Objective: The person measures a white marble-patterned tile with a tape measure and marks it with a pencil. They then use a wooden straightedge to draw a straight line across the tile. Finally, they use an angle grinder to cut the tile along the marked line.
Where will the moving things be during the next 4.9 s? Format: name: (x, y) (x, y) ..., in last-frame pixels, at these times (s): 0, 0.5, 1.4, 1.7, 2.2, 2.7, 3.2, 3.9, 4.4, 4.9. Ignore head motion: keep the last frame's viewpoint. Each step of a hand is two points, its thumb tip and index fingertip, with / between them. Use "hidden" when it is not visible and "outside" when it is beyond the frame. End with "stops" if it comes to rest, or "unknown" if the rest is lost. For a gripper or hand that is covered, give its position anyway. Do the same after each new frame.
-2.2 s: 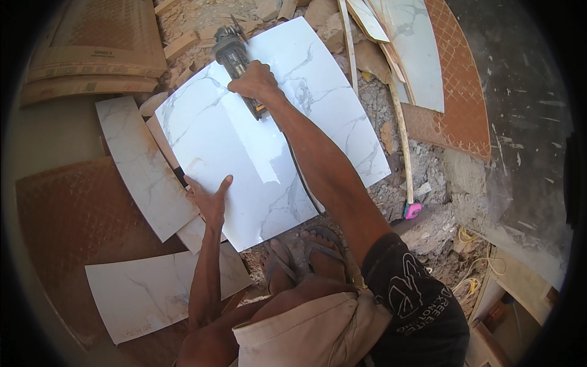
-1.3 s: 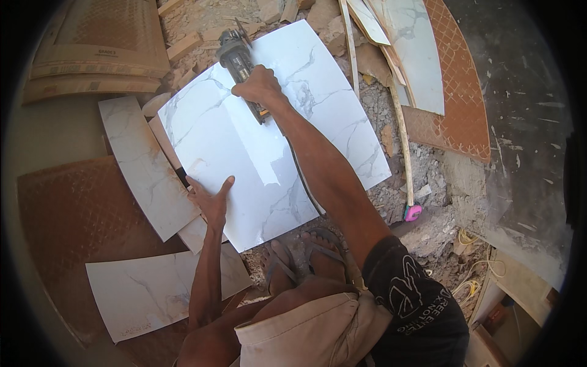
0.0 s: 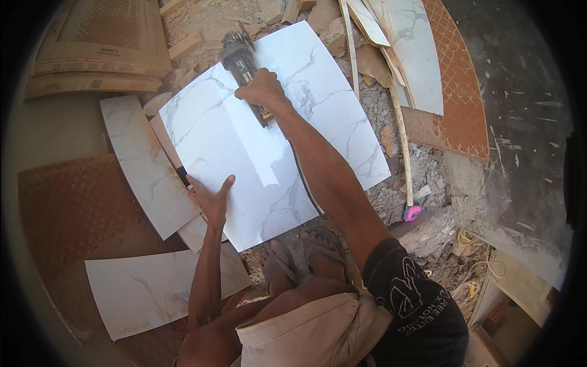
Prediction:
grey corded angle grinder: (246, 77) (245, 78) (247, 80) (247, 81) (247, 80) (247, 80) (249, 81) (250, 84) stops
right hand: (243, 96)/(256, 85) (244, 96)/(256, 85) (245, 100)/(257, 92) (246, 101)/(257, 93) (244, 99)/(258, 91) (245, 101)/(259, 92) (246, 102)/(260, 93) (249, 105)/(260, 95) (251, 107)/(261, 99) (252, 109)/(263, 100)

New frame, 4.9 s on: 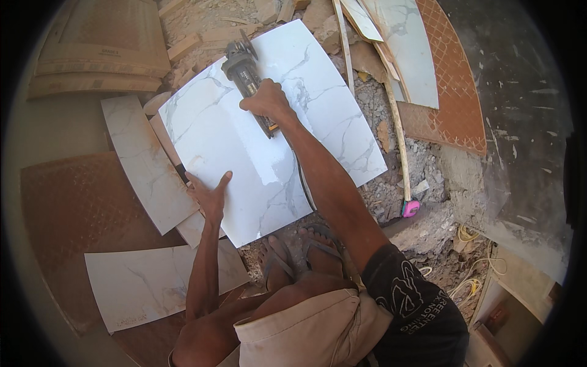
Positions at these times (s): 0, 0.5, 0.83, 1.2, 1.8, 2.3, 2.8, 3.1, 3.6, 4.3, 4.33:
grey corded angle grinder: (249, 85) (251, 89) (251, 89) (252, 91) (254, 92) (255, 94) (256, 96) (256, 97) (257, 99) stops
right hand: (248, 107)/(260, 98) (251, 109)/(261, 101) (252, 110)/(262, 102) (252, 112)/(263, 103) (253, 114)/(264, 105) (253, 116)/(266, 105) (256, 118)/(266, 109) (256, 119)/(266, 111) stops

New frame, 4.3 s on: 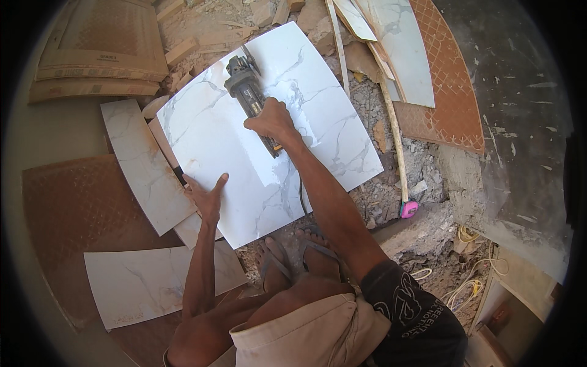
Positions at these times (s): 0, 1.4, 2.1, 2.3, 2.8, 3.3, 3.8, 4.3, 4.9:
grey corded angle grinder: (254, 104) (258, 110) (260, 113) (260, 114) (262, 117) (263, 120) (265, 123) (260, 113) (260, 117)
right hand: (254, 125)/(265, 115) (256, 131)/(271, 120) (258, 136)/(272, 123) (259, 138)/(274, 124) (262, 140)/(275, 127) (263, 144)/(277, 132) (263, 146)/(278, 134) (257, 136)/(273, 123) (259, 140)/(274, 127)

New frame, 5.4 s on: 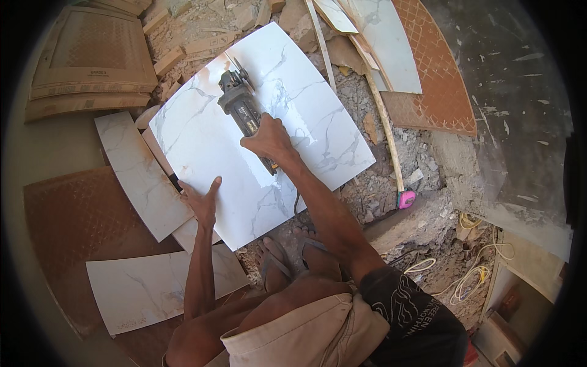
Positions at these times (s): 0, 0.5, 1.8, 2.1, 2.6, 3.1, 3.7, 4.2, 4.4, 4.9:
grey corded angle grinder: (249, 119) (249, 119) (254, 128) (255, 129) (258, 132) (259, 134) (252, 121) (249, 118) stops
right hand: (251, 143)/(264, 127) (249, 142)/(264, 128) (255, 149)/(270, 137) (256, 151)/(270, 138) (258, 154)/(273, 141) (260, 156)/(273, 142) (252, 144)/(266, 129) (251, 140)/(263, 127) stops

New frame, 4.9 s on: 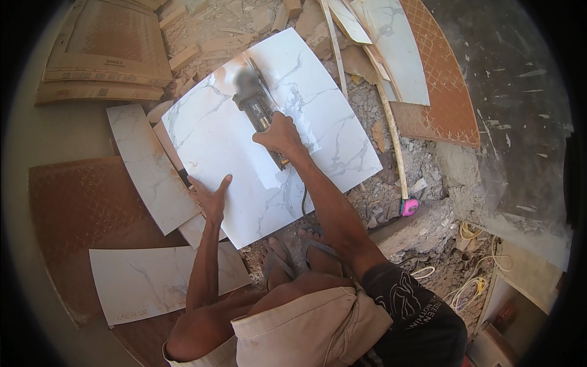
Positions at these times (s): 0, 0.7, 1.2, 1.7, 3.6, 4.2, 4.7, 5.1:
grey corded angle grinder: (261, 117) (261, 117) (263, 121) (267, 126) (274, 142) stops
right hand: (261, 138)/(273, 127) (261, 138)/(273, 127) (263, 142)/(276, 132) (266, 149)/(279, 135) (274, 164)/(288, 152) (275, 163)/(289, 151) (277, 165)/(290, 153) (278, 168)/(291, 156)

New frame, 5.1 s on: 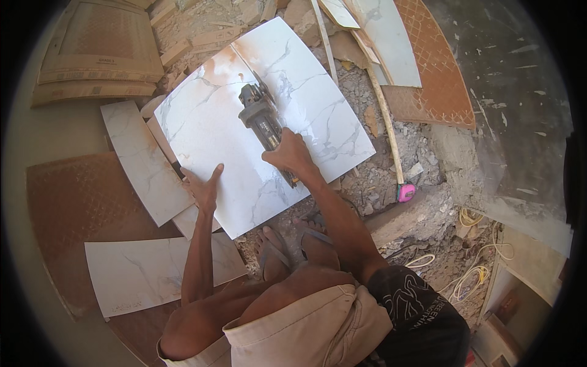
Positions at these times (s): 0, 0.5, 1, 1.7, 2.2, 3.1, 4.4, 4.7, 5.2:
grey corded angle grinder: (269, 132) (268, 130) (266, 129) (270, 133) (272, 137) (276, 143) (361, 111) (326, 98) (291, 127)
left hand: (222, 167)/(182, 170) (223, 167)/(183, 170) (223, 167)/(183, 171) (223, 167)/(182, 171) (222, 167)/(182, 171) (222, 167)/(182, 170) (239, 176)/(192, 179) (254, 208)/(199, 194) (255, 203)/(201, 192)
right hand: (270, 155)/(283, 143) (268, 152)/(282, 141) (269, 152)/(281, 139) (271, 156)/(284, 144) (273, 159)/(286, 147) (276, 165)/(289, 150) (361, 177)/(374, 140) (326, 140)/(332, 120) (292, 154)/(304, 138)

